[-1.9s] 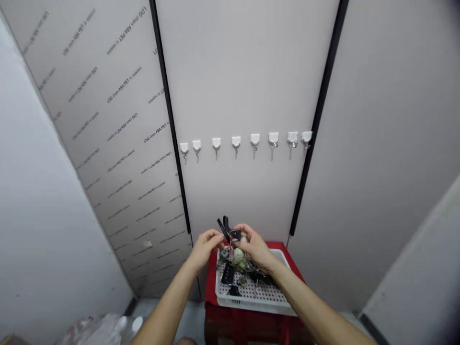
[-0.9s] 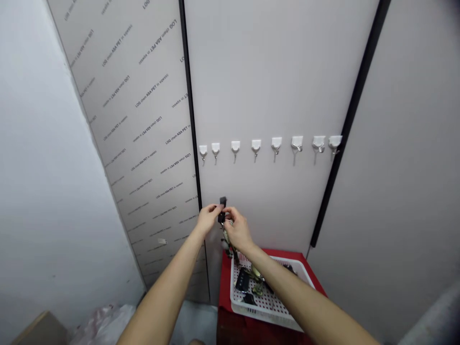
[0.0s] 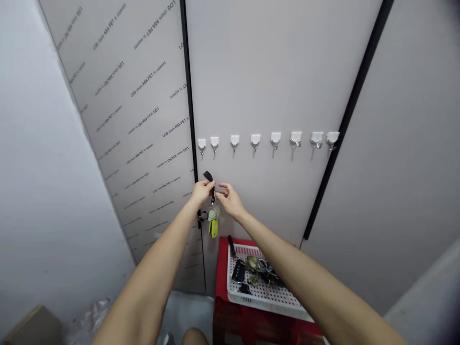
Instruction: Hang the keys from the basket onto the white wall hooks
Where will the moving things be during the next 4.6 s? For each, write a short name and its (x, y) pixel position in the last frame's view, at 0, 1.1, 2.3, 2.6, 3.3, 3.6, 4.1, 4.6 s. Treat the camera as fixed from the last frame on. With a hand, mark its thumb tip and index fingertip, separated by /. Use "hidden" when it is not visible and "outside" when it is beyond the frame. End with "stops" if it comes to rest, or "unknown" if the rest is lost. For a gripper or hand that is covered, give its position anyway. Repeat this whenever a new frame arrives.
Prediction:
lanyard keychain with neon yellow tag: (211, 214) (208, 197) (202, 196) stops
black car key fob with leather strap: (238, 267) (238, 267) (238, 267) (237, 257) (249, 259) (250, 248) (232, 199) (221, 182)
left hand: (216, 182)/(215, 188) (206, 160)/(207, 162) (244, 258)/(246, 252) (249, 269)/(249, 263) (250, 244)/(250, 231) (249, 239)/(248, 228) (234, 195)/(234, 190) (222, 184)/(222, 178)
right hand: (217, 197)/(216, 188) (203, 174)/(205, 173) (263, 273)/(260, 269) (266, 273)/(264, 272) (253, 249)/(248, 248) (254, 230)/(254, 226) (225, 181)/(227, 178) (215, 164)/(218, 165)

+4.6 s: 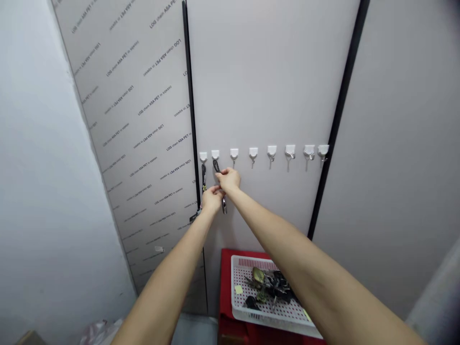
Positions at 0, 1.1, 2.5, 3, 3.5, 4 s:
bunch of brass and black keys on rings: (259, 281) (267, 282) (236, 177) (235, 181) stops
small bunch of black-headed keys: hidden hidden hidden hidden (279, 287) (272, 259)
left hand: (223, 194)/(224, 188) (260, 284)/(262, 275) (232, 177)/(234, 169) (239, 220)/(242, 213) (279, 299)/(281, 292) (267, 260)/(268, 255)
right hand: (217, 174)/(219, 175) (271, 277)/(269, 281) (239, 164)/(236, 163) (256, 222)/(252, 220) unknown

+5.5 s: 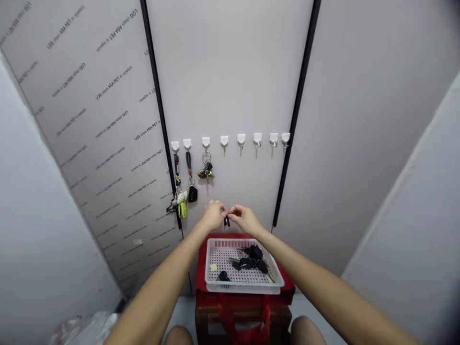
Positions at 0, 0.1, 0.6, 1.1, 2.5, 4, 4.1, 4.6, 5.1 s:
small bunch of black-headed keys: (226, 219) (225, 219) (227, 192) (220, 156) (224, 160) stops
black keys on silver clip: hidden hidden (241, 262) (241, 262) (240, 262) (241, 179) (243, 174) (242, 166) (240, 168)
left hand: (226, 212)/(227, 214) (226, 210)/(227, 212) (229, 193)/(228, 190) (220, 165)/(217, 155) (229, 263)/(235, 260) (245, 187)/(243, 181) (243, 180)/(243, 173) (235, 181)/(239, 172) (239, 217)/(241, 209)
right hand: (229, 215)/(229, 216) (228, 213)/(228, 213) (227, 185)/(230, 186) (226, 149)/(225, 149) (240, 257)/(245, 261) (246, 180)/(245, 175) (246, 170)/(247, 167) (244, 156)/(241, 155) (249, 222)/(245, 220)

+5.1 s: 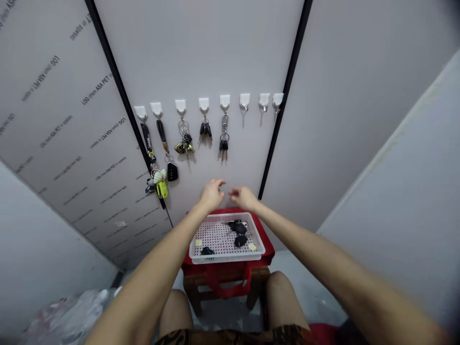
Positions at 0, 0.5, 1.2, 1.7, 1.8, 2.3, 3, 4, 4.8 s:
ring of round black-headed keys: (238, 227) (236, 229) (232, 200) (242, 119) (241, 114) (243, 128) stops
ring of black and silver keys: hidden hidden (232, 228) (232, 228) (232, 228) (232, 228) (230, 220) (260, 126) (260, 126)
ring of wide black-headed keys: (241, 241) (241, 241) (241, 241) (241, 241) (241, 241) (241, 241) (241, 241) (241, 241) (237, 225)
left hand: (223, 193)/(225, 184) (227, 238)/(230, 229) (229, 205)/(230, 197) (246, 133)/(241, 115) (247, 126)/(242, 107) (226, 191)/(225, 182) (234, 226)/(234, 214) (243, 177)/(244, 167) (228, 227)/(233, 218)
right hand: (233, 197)/(229, 195) (242, 226)/(237, 227) (234, 191)/(234, 192) (251, 107)/(251, 105) (252, 101)/(251, 99) (246, 167)/(241, 164) (235, 215)/(232, 217) (269, 141)/(264, 135) (234, 221)/(232, 221)

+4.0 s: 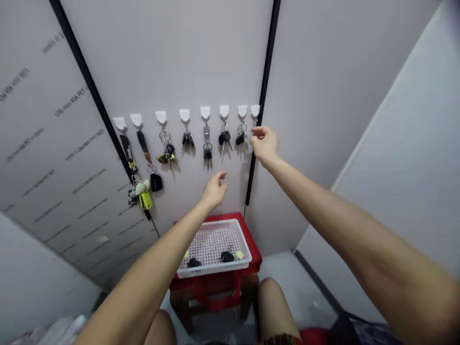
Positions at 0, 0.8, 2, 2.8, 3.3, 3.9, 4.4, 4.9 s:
lanyard keychain with neon yellow tag: (140, 187) (140, 187) (140, 187) (140, 187) (130, 179) (146, 188) (124, 170) (133, 177)
black car key fob with leather strap: (154, 174) (154, 174) (154, 174) (154, 174) (154, 172) (155, 178) (128, 148) (141, 156)
bunch of brass and black keys on rings: (167, 152) (167, 152) (167, 152) (167, 152) (165, 153) (166, 148) (162, 141) (158, 143)
ring of wide black-headed keys: (227, 257) (220, 237) (252, 135) stops
left hand: (225, 188)/(226, 177) (212, 238)/(217, 228) (248, 154)/(248, 144) (178, 174)/(145, 143) (150, 172)/(121, 161) (143, 162)/(142, 161) (107, 121)/(107, 120) (124, 128)/(118, 132)
right hand: (247, 152)/(243, 146) (219, 232)/(216, 232) (260, 123)/(259, 126) (194, 176)/(211, 134) (165, 160)/(171, 150) (161, 129)/(161, 132) (157, 113)/(156, 114) (158, 113)/(158, 114)

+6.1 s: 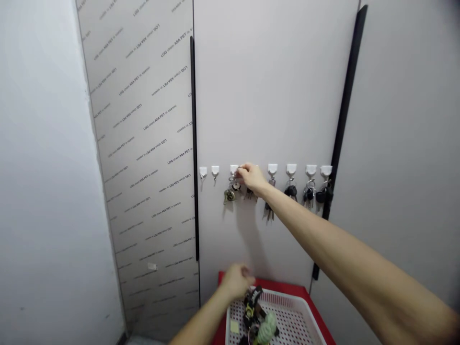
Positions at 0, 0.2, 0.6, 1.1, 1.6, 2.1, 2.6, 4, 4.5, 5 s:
bunch of brass and black keys on rings: (231, 190) (234, 191) (232, 190) (239, 203) (255, 320) (255, 320) (255, 320) hidden hidden hidden
small bunch of black-headed keys: (250, 194) (250, 194) (250, 194) (250, 194) (257, 178) (265, 260) hidden hidden hidden hidden
black keys on silver clip: (269, 208) (269, 208) (269, 208) (269, 208) (269, 208) (269, 208) (292, 195) hidden hidden hidden
ring of wide black-headed keys: (323, 196) (323, 196) (323, 196) (323, 196) (323, 196) (323, 196) (323, 196) (327, 185) hidden hidden
left hand: (250, 275)/(249, 267) (232, 212)/(224, 204) (237, 181)/(238, 184) (244, 191)/(244, 196) (256, 275)/(259, 263) (251, 225)/(251, 224) (286, 202)/(281, 203) unknown
right hand: (241, 169)/(239, 170) (238, 174)/(236, 176) (242, 174)/(236, 164) (258, 179)/(254, 171) (260, 178)/(261, 182) (271, 248)/(272, 256) (296, 194)/(297, 187) (350, 182)/(340, 184) unknown

